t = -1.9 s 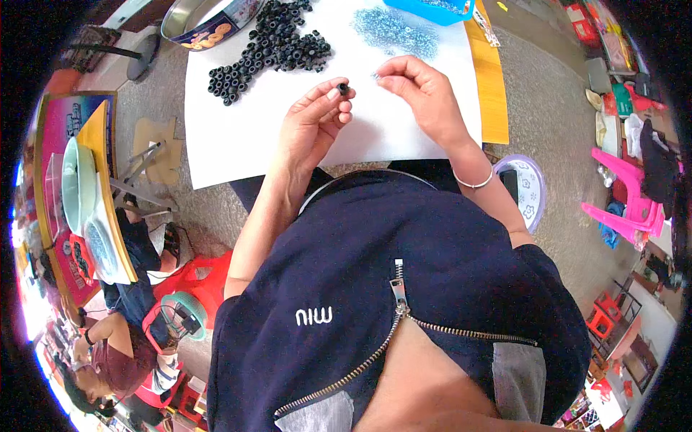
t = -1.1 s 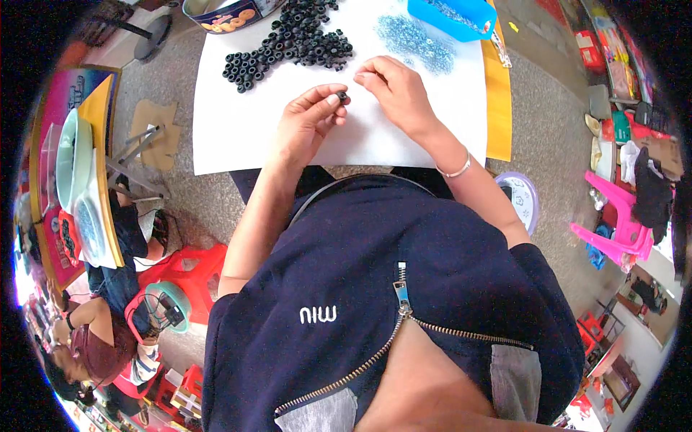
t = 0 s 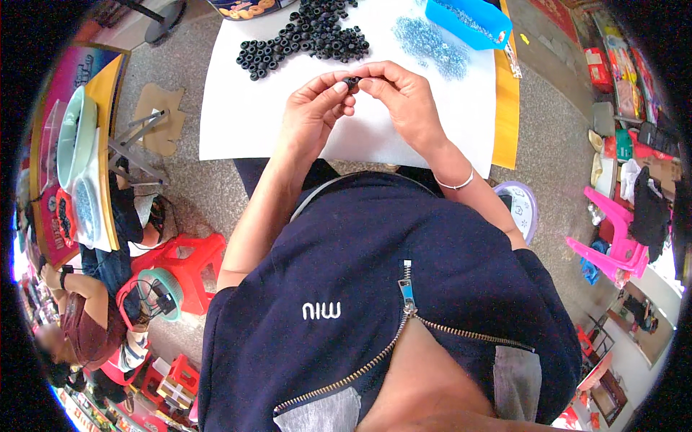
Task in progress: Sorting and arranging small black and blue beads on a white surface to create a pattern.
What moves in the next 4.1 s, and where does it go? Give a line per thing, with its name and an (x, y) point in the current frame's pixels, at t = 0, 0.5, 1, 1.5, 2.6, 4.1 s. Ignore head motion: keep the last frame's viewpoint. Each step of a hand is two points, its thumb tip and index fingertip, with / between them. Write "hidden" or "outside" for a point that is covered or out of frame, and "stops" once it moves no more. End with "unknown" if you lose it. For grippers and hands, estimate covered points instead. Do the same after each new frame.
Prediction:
black ring bead: (349, 82) (351, 92) (358, 101) (348, 87) hidden hidden
left hand: (340, 84)/(349, 75) (341, 88)/(352, 84) (353, 100)/(363, 98) (340, 84)/(352, 80) (248, 82)/(247, 76) (329, 84)/(337, 78)
right hand: (363, 83)/(356, 76) (363, 95)/(353, 84) (365, 107)/(362, 96) (369, 93)/(367, 87) (381, 28)/(380, 20) (427, 63)/(421, 61)

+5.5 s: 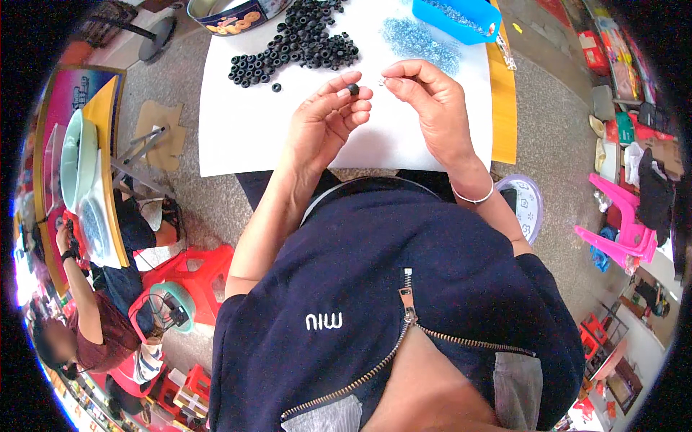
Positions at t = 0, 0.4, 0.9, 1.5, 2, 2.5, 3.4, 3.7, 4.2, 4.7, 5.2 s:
black ring bead: (354, 90) (346, 89) (355, 94) (345, 99) (343, 94) (346, 94) (348, 98) (352, 108) (347, 104) (342, 100) (327, 88)
small clear blue bead: (382, 81) (378, 85) (359, 94) hidden hidden hidden hidden hidden hidden hidden hidden
small black bead: hidden hidden hidden hidden (354, 78) (351, 93) (356, 99) hidden hidden hidden hidden
left hand: (341, 92)/(355, 80) (336, 92)/(347, 81) (344, 95)/(354, 90) (336, 100)/(344, 95) (334, 96)/(344, 88) (336, 95)/(347, 86) (341, 99)/(350, 92) (349, 106)/(355, 101) (350, 106)/(357, 100) (335, 95)/(351, 97) (318, 82)/(336, 80)
right hand: (392, 83)/(384, 78) (388, 87)/(380, 81) (368, 95)/(361, 85) (366, 57)/(367, 53) (360, 82)/(359, 77) (358, 98)/(359, 89) (364, 101)/(362, 90) (367, 109)/(365, 102) (362, 115)/(364, 107) stops

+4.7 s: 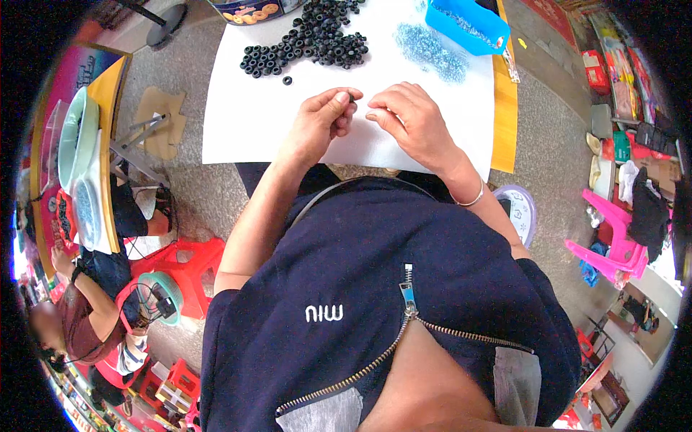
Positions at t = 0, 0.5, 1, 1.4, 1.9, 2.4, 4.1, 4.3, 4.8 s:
black ring bead: (351, 98) (338, 85) (351, 88) hidden hidden hidden hidden hidden hidden
black ring bead: (288, 80) (288, 80) (288, 80) (288, 80) (288, 80) (288, 82) (350, 96) (343, 95) (321, 86)
small clear blue bead: hidden hidden hidden hidden hidden hidden (436, 97) (440, 101) (407, 109)
left hand: (345, 93)/(359, 96) (330, 78)/(347, 78) (335, 86)/(359, 85) (345, 86)/(359, 77) (284, 87)/(290, 84) (288, 88)/(287, 81) (347, 101)/(347, 94) (338, 98)/(338, 90) (395, 105)/(395, 100)
right hand: (374, 114)/(378, 107) (374, 112)/(378, 107) (363, 92)/(360, 78) (361, 91)/(355, 79) outside (443, 68)/(440, 63) (440, 99)/(444, 94) (443, 105)/(446, 100) (415, 113)/(417, 107)

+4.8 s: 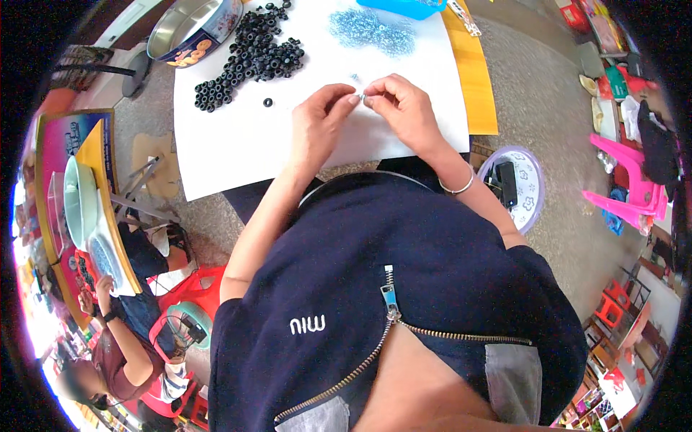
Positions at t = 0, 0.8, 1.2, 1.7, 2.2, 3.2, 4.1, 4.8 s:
left hand: (347, 97)/(347, 92) (350, 97)/(354, 93) (353, 96)/(355, 94) (352, 92)/(355, 94) (351, 91)/(356, 95) (357, 99)/(365, 107) (357, 101)/(364, 105) (360, 97)/(369, 102)
right hand: (371, 99)/(372, 92) (362, 101)/(364, 94) (367, 93)/(366, 89) (368, 94)/(366, 89) (371, 96)/(367, 90) (369, 103)/(371, 99) (373, 107)/(374, 101) (371, 110)/(381, 107)

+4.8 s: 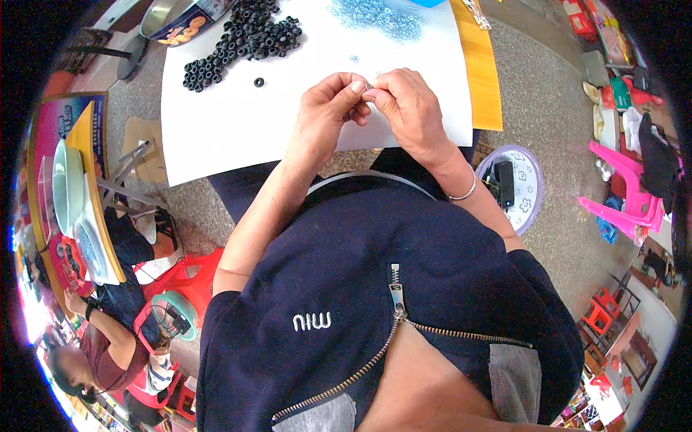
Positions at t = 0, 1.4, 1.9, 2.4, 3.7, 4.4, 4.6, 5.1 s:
small clear blue bead: (369, 89) (367, 88) (368, 88) (368, 89) (353, 61) (348, 64) (347, 73) (339, 98)
left hand: (359, 80)/(368, 87) (357, 83)/(367, 92) (361, 86)/(368, 93) (358, 90)/(359, 83) (326, 55)/(328, 48) (338, 71)/(338, 65) (336, 76)/(339, 73) (327, 94)/(332, 97)
right hand: (370, 94)/(381, 92) (373, 93)/(374, 85) (375, 87)/(378, 87) (375, 93)/(379, 89) (404, 64)/(405, 58) (360, 68)/(361, 63) (355, 78)/(357, 74) (348, 102)/(352, 98)

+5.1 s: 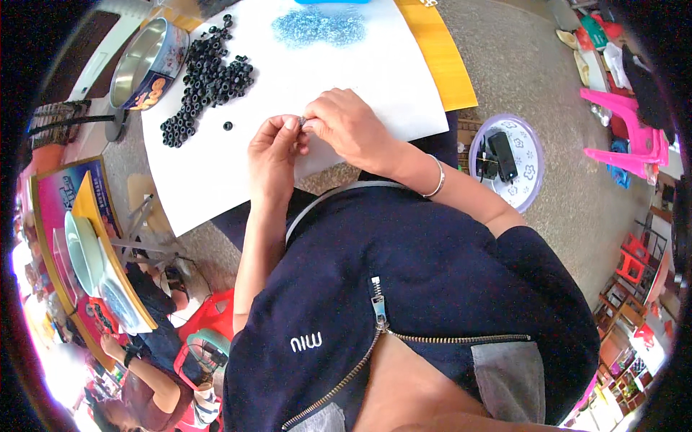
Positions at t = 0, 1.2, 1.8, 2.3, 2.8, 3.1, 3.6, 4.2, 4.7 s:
small clear blue bead: (303, 121) (326, 109) (325, 107) (320, 109) (318, 104) (331, 106) (319, 103) hidden hidden
left hand: (290, 120)/(297, 121) (318, 104)/(325, 111) (311, 97)/(325, 105) (310, 99)/(323, 111) (306, 95)/(320, 104) (322, 98)/(332, 109) (309, 98)/(324, 107) (312, 90)/(314, 79) (237, 127)/(234, 119)
right hand: (310, 123)/(312, 118) (327, 113)/(340, 109) (334, 106)/(336, 101) (356, 72)/(359, 69) (377, 63)/(373, 58) (334, 113)/(341, 109) (346, 100)/(345, 93) (360, 63)/(357, 55) (380, 59)/(375, 54)

